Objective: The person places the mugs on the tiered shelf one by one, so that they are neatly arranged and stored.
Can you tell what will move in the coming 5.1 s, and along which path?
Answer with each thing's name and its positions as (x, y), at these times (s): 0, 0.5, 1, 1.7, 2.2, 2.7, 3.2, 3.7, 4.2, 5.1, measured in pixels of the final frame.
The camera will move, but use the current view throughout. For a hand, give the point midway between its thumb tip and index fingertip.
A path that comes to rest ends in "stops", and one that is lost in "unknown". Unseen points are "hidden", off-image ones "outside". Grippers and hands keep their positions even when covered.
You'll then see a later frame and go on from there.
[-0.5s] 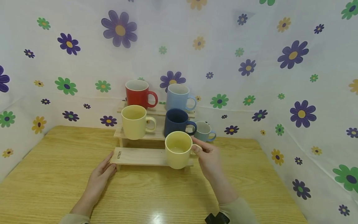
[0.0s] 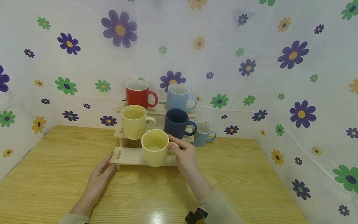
yellow mug: (155, 148) (140, 147) (130, 150) stops
right hand: (170, 138) (155, 139) (145, 140) (146, 141) (148, 140) (159, 150) (180, 162) (203, 147) (206, 129) (206, 128)

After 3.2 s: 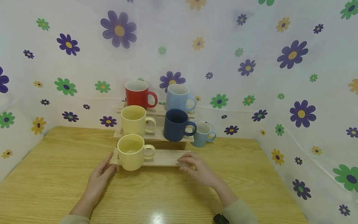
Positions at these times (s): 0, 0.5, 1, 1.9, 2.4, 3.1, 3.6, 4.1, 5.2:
light blue mug: (201, 134) (201, 134) (201, 134) (201, 135) (203, 136) (203, 141) (204, 145) (206, 150) (181, 152)
right hand: (179, 163) (203, 147) (205, 130) (205, 128) (208, 130) (209, 136) (212, 140) (217, 146) (194, 144)

